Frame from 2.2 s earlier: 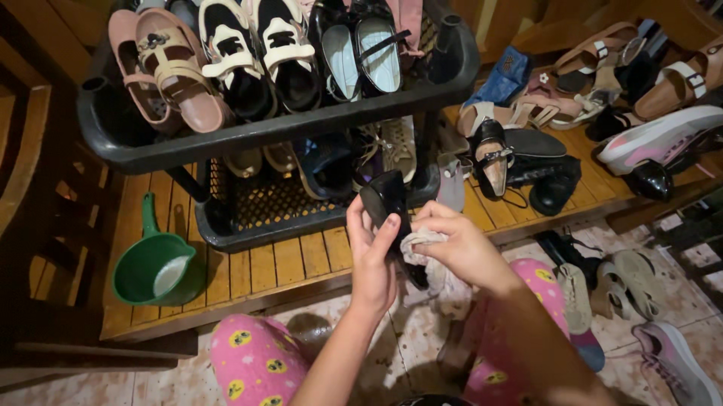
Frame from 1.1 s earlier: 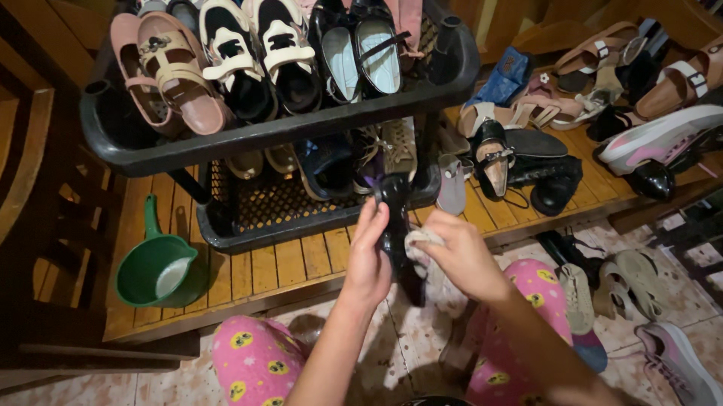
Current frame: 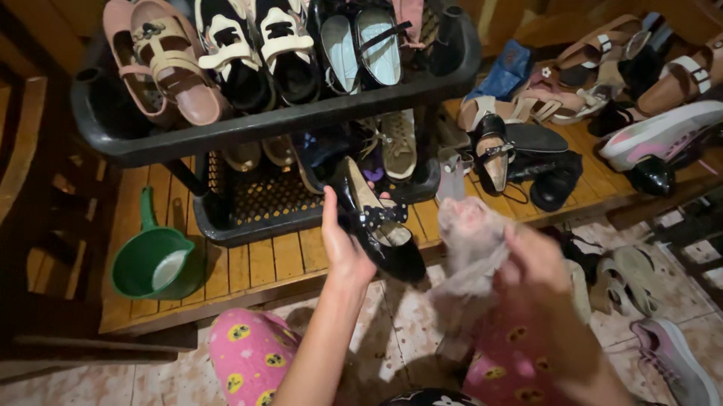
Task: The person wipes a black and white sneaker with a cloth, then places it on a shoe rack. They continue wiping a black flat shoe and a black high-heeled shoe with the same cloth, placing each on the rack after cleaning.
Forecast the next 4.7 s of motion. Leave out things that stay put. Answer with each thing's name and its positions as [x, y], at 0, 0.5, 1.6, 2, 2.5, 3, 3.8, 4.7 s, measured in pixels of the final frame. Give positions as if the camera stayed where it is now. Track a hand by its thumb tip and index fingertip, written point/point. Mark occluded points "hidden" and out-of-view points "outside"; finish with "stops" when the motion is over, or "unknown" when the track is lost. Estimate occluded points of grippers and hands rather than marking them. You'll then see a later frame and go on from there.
black patent flat shoe with polka-dot bow: [375, 223] [363, 204] [395, 213] [391, 230] [378, 226] [374, 246] [394, 271] [376, 236]
pale pink and white cloth: [469, 250] [395, 266] [409, 281] [427, 262] [419, 279] [461, 266] [406, 235] [402, 295]
left hand: [325, 188]/[363, 184] [331, 185]/[359, 179] [377, 208]/[379, 183] [376, 209]/[344, 195] [379, 225]/[352, 203] [352, 191]/[364, 187] [368, 189]/[393, 195] [355, 179]/[363, 180]
right hand: [480, 248]/[470, 230] [396, 302]/[393, 271] [413, 304]/[422, 250] [447, 234]/[446, 224] [431, 240]/[427, 232] [484, 256]/[464, 240] [397, 217]/[391, 202] [393, 288]/[394, 269]

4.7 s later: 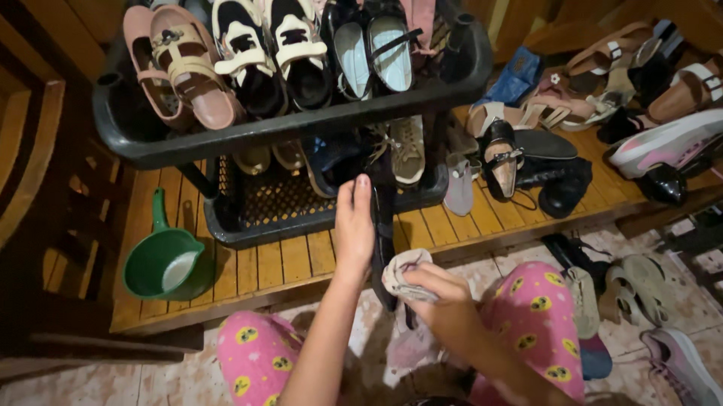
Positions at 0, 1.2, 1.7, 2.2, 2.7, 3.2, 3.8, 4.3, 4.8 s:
black patent flat shoe with polka-dot bow: [384, 239] [366, 234] [383, 261] [379, 257] [386, 262] [388, 253] [376, 252] [353, 250] [347, 247]
pale pink and white cloth: [409, 298] [408, 298] [413, 289] [391, 305] [422, 263] [441, 245] [416, 276] [403, 271] [383, 289]
left hand: [364, 182]/[372, 183] [326, 177]/[370, 158] [396, 209]/[406, 180] [401, 207]/[410, 180] [401, 203]/[409, 181] [396, 194]/[399, 174] [379, 211]/[368, 172] [366, 232]/[354, 192] [360, 235]/[348, 196]
right hand: [400, 290]/[402, 272] [404, 280]/[399, 273] [413, 271]/[410, 257] [397, 280]/[387, 268] [418, 254]/[414, 243] [434, 244]/[431, 216] [397, 246]/[401, 253] [397, 243]/[388, 237] [367, 272]/[373, 271]

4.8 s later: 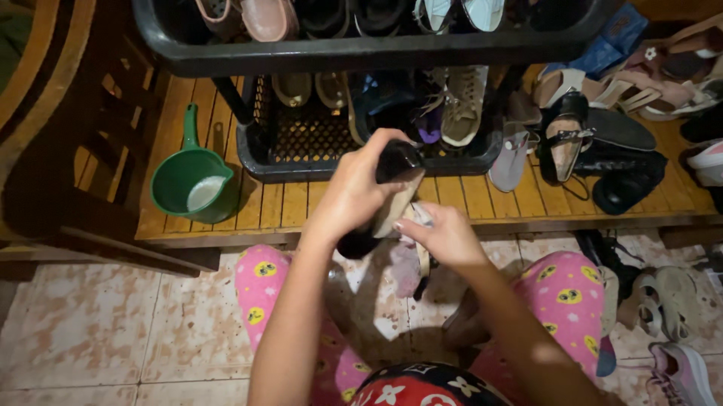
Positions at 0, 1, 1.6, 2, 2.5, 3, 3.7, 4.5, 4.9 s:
black patent flat shoe with polka-dot bow: [389, 197] [385, 193] [376, 176] [379, 183] [374, 179] [376, 175] [399, 189] [379, 226] [366, 214]
pale pink and white cloth: [411, 248] [420, 230] [412, 233] [425, 204] [413, 218] [422, 210] [439, 229] [420, 212] [399, 273]
left hand: [405, 188]/[402, 141] [401, 181]/[396, 139] [388, 153]/[361, 122] [380, 152]/[351, 130] [373, 151]/[343, 130] [380, 159]/[349, 128] [407, 186]/[393, 136] [407, 167]/[412, 176] [382, 151]/[399, 158]
right hand: [398, 227]/[403, 228] [410, 208]/[413, 189] [413, 201]/[412, 181] [427, 204]/[417, 178] [419, 204]/[413, 176] [424, 197]/[415, 166] [436, 203]/[418, 181] [440, 195]/[410, 156] [413, 251]/[384, 217]

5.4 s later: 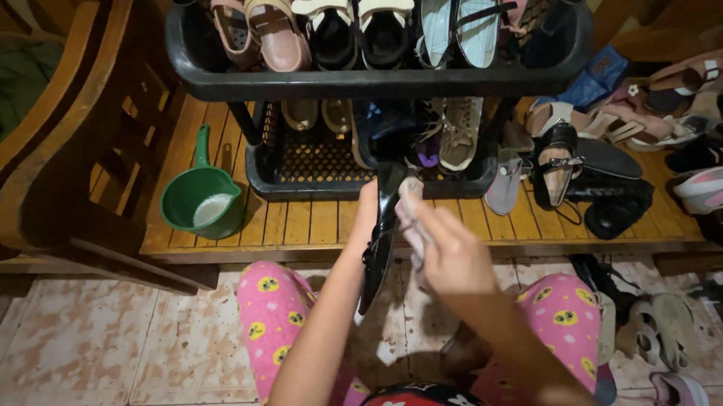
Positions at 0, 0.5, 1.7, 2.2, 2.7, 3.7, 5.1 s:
black patent flat shoe with polka-dot bow: [380, 239] [383, 244] [387, 240] [383, 237] [383, 242] [376, 241] [355, 255]
pale pink and white cloth: [413, 228] [421, 253] [437, 223] [422, 245] [420, 239] [409, 247] [389, 248]
left hand: [403, 181]/[410, 189] [400, 190]/[405, 195] [403, 196]/[405, 193] [402, 190]/[393, 180] [397, 185]/[391, 184] [389, 186]/[391, 179] [364, 206]/[358, 191]
right hand: [433, 230]/[409, 184] [436, 221]/[413, 183] [441, 184]/[433, 158] [418, 202]/[426, 195] [416, 203]/[426, 197] [407, 232]/[405, 210] [380, 229]/[378, 213]

